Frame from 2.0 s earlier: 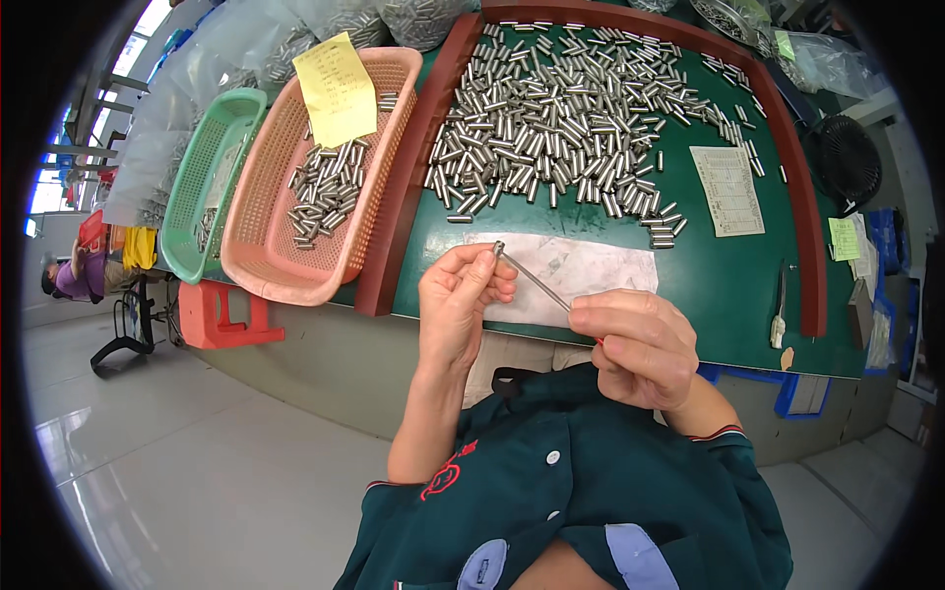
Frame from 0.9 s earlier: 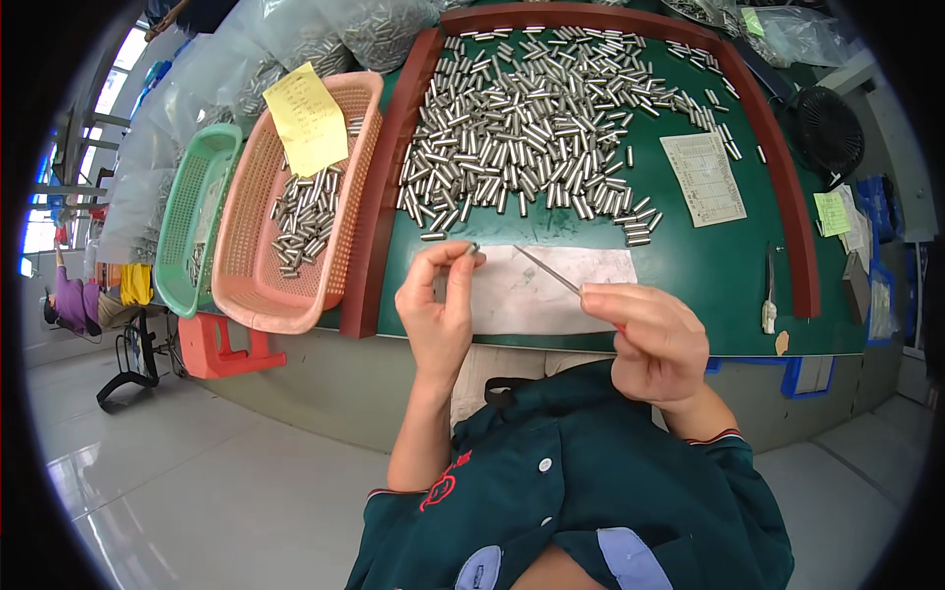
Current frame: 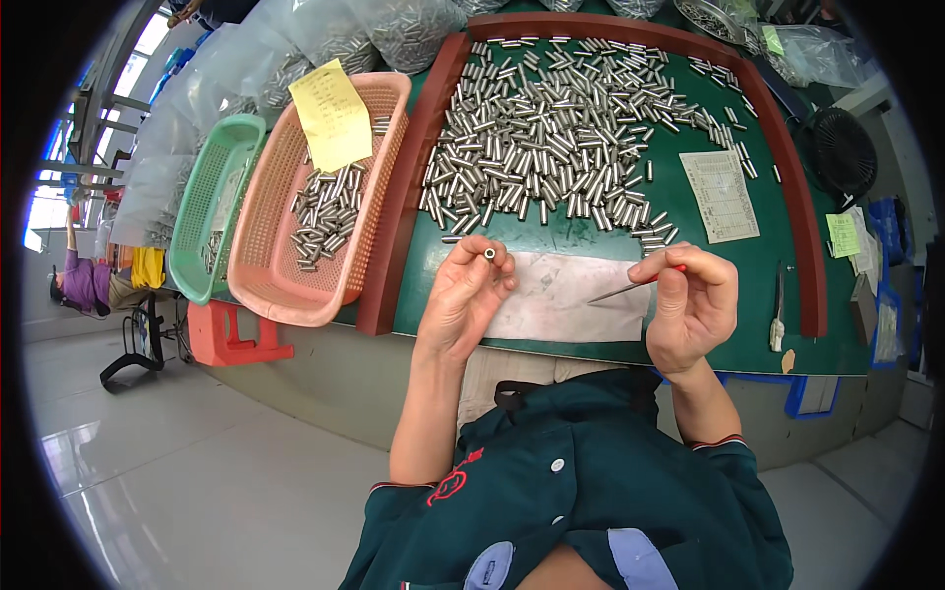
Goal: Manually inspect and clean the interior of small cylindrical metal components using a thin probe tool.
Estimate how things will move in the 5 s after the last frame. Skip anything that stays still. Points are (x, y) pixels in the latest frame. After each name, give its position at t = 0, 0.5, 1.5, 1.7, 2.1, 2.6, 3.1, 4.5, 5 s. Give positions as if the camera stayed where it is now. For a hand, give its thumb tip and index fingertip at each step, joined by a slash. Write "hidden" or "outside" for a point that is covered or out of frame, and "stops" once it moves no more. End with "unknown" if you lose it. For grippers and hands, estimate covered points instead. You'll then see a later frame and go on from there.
thin metal probe with red handle: (635, 286) (624, 283) (627, 282) (628, 281) (629, 283) (632, 285) (626, 294) (661, 289) (655, 305)
small metal cylinder: (489, 254) (484, 259) (478, 268) (486, 264) (508, 267) (344, 255) hidden hidden hidden
pile of small metal cylinders: (543, 133) (543, 133) (543, 133) (543, 133) (543, 133) (543, 133) (543, 133) (585, 108) (595, 92)
left hand: (478, 260)/(481, 251) (470, 260)/(477, 251) (461, 256)/(478, 261) (468, 255)/(483, 255) (504, 277)/(510, 259) (349, 259)/(337, 229) (540, 329)/(543, 270) (624, 171)/(622, 113) (647, 199)/(652, 185)
right hand: (655, 268)/(665, 254) (625, 266)/(642, 254) (640, 267)/(651, 254) (640, 267)/(651, 254) (644, 269)/(655, 257) (646, 271)/(657, 258) (633, 290)/(651, 275) (668, 276)/(688, 270) (645, 290)/(672, 284)

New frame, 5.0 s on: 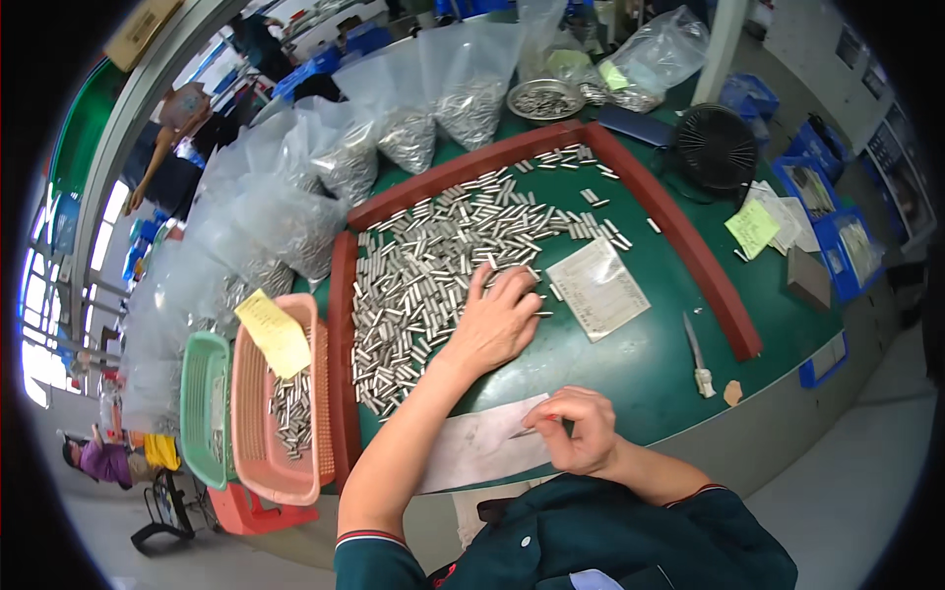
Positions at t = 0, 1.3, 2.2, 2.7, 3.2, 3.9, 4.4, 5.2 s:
thin metal probe with red handle: (534, 429) (533, 421) (533, 431) (515, 394) (513, 396) (497, 394) (488, 406) (510, 413)
small metal cylinder: hidden hidden (499, 349) (486, 376) (485, 376) (484, 376) (467, 377) (465, 378)
pile of small metal cylinders: (443, 258) (431, 283) stops
left hand: (531, 320)/(529, 308) (448, 355)/(440, 354) (488, 357)/(485, 350) (481, 385)/(481, 376) unknown
right hand: (527, 418)/(540, 409) (543, 414)/(552, 400) (534, 431)/(545, 425) (536, 410)/(549, 402) (529, 415)/(545, 410) (505, 424)/(512, 411) (506, 428)/(507, 425) (522, 420)/(500, 410)

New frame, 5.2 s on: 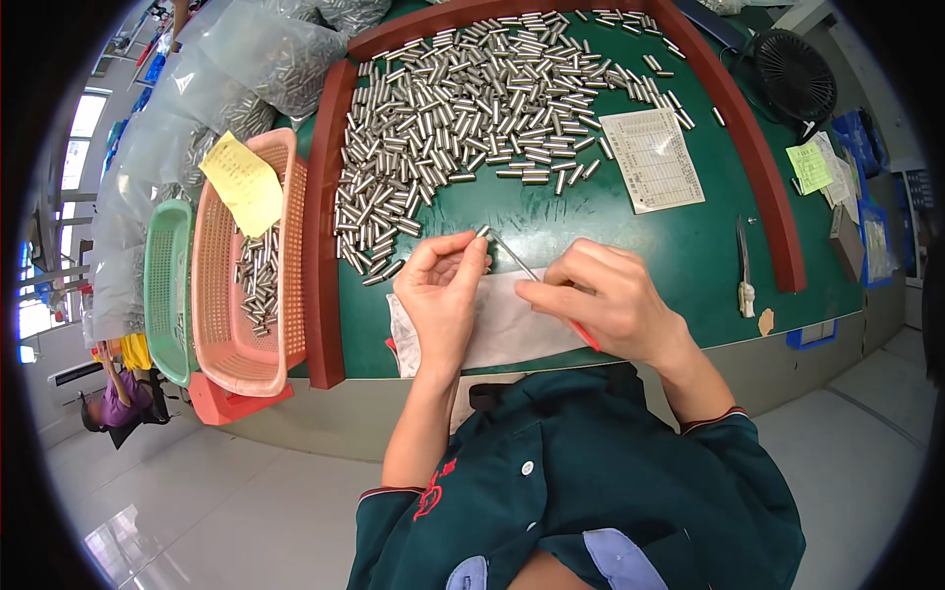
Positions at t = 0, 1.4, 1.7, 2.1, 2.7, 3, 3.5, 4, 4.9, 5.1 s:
thin metal probe with red handle: (542, 286) (546, 289) (522, 276) (560, 299) (549, 298) (540, 282) (565, 303) (570, 299) (584, 284) (594, 285)
small metal cylinder: (481, 235) (500, 238) (488, 235) (478, 235) (489, 240) (483, 234) (486, 235) (488, 246) (468, 232) (465, 251)
left hand: (479, 245)/(472, 238) (494, 248)/(500, 241) (482, 242)/(487, 235) (468, 242)/(472, 229) (479, 244)/(488, 237) (477, 241)/(482, 231) (471, 239)/(475, 228) (466, 239)/(487, 240) (455, 244)/(459, 228) (450, 256)/(457, 241)
right hand: (554, 297)/(533, 280) (536, 306)/(544, 291) (537, 324)/(528, 306) (546, 356)/(561, 332) (539, 339)/(552, 310) (540, 328)/(552, 301) (561, 349)/(583, 319) (556, 345)/(591, 318) (582, 307)/(600, 292) (605, 304)/(622, 285)

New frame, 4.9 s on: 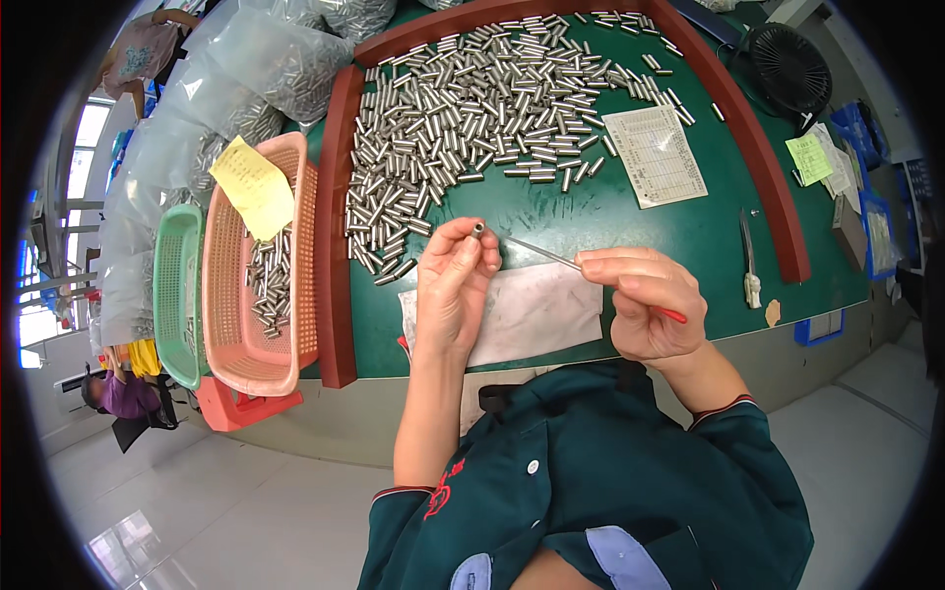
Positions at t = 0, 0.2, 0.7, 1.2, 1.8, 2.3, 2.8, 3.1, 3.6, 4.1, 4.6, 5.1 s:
thin metal probe with red handle: (594, 274) (603, 275) (603, 276) (604, 270) (608, 272) (600, 270) (599, 264) (615, 248) stops
small metal cylinder: (478, 230) (477, 249) (472, 250) (448, 332) (436, 369) (440, 356) (472, 254) (478, 221) (476, 221) (486, 223) (479, 219) (480, 217)
left hand: (466, 242)/(470, 227) (461, 253)/(468, 239) (454, 253)/(466, 241) (433, 341)/(441, 325) (424, 375)/(431, 366) (441, 365)/(442, 351) (475, 258)/(472, 242) (496, 221)/(496, 211) (493, 219)/(499, 214) (488, 224)/(500, 203) (483, 224)/(488, 199) (468, 213)/(489, 202)
right hand: (592, 297)/(609, 282) (615, 293)/(630, 274) (609, 293)/(629, 277) (629, 295)/(643, 269) (652, 298)/(656, 263) (642, 289)/(642, 259) (621, 273)/(632, 257) (632, 258)/(641, 242) (627, 259)/(641, 244) (620, 254)/(637, 244) (622, 256)/(631, 239) (623, 252)/(628, 237)

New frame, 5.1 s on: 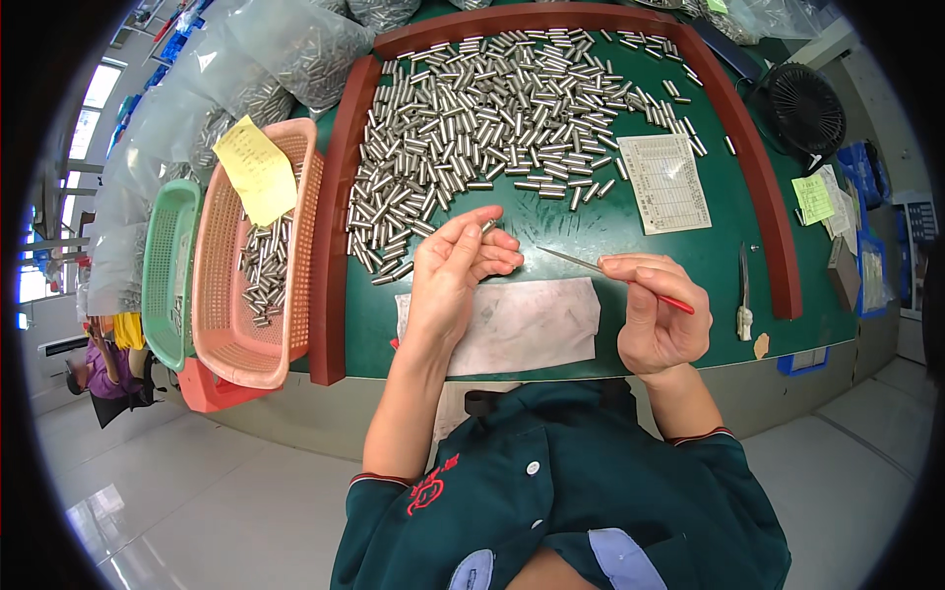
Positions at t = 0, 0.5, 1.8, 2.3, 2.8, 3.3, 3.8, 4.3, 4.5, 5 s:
thin metal probe with red handle: (616, 276) hidden (617, 278) (617, 280) (616, 285) (610, 288) (578, 286) (586, 292) (583, 290) (572, 306)
small metal cylinder: hidden hidden (430, 197) (484, 198) (513, 236) (522, 245) (524, 243) (515, 236) (518, 237) (506, 230)
left hand: (474, 222)/(495, 213) (467, 228)/(479, 210) (444, 189)/(424, 190) (482, 209)/(478, 188) (505, 234)/(503, 225) (517, 252)/(511, 238) (523, 252)/(518, 240) (504, 240)/(508, 230) (506, 241)/(513, 232) (495, 236)/(496, 224)

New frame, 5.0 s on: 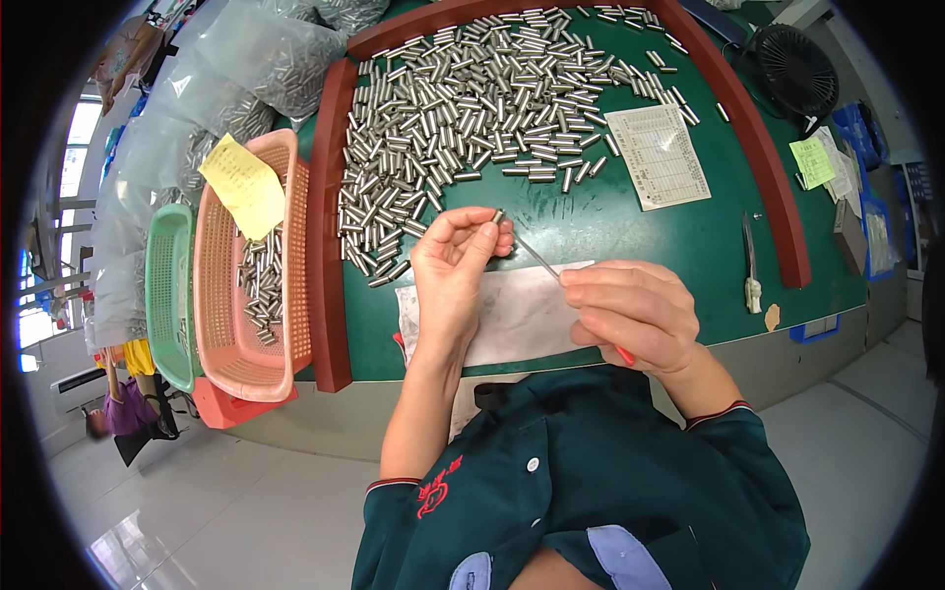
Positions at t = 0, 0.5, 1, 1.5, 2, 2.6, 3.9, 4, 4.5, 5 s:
thin metal probe with red handle: (570, 292) (583, 278) (575, 272) (604, 261) (605, 266) (571, 274) (577, 286) (567, 272) (640, 251) (637, 251)
small metal cylinder: (498, 218) (504, 225) (501, 223) (500, 221) (502, 224) (492, 222) (508, 241) (485, 222) (470, 262) (476, 252)
left hand: (487, 226)/(487, 214) (494, 229)/(501, 217) (486, 226)/(489, 220) (488, 226)/(491, 216) (483, 225)/(499, 222) (475, 224)/(489, 221) (486, 232)/(498, 225) (474, 227)/(488, 217) (456, 264)/(452, 253) (465, 256)/(468, 247)
right hand: (557, 331)/(579, 310) (568, 318)/(594, 300) (578, 297)/(585, 280) (600, 272)/(613, 260) (604, 277)/(618, 268) (576, 301)/(584, 289) (577, 309)/(587, 293) (578, 299)/(584, 284) (660, 273)/(666, 253) (645, 259)/(661, 247)

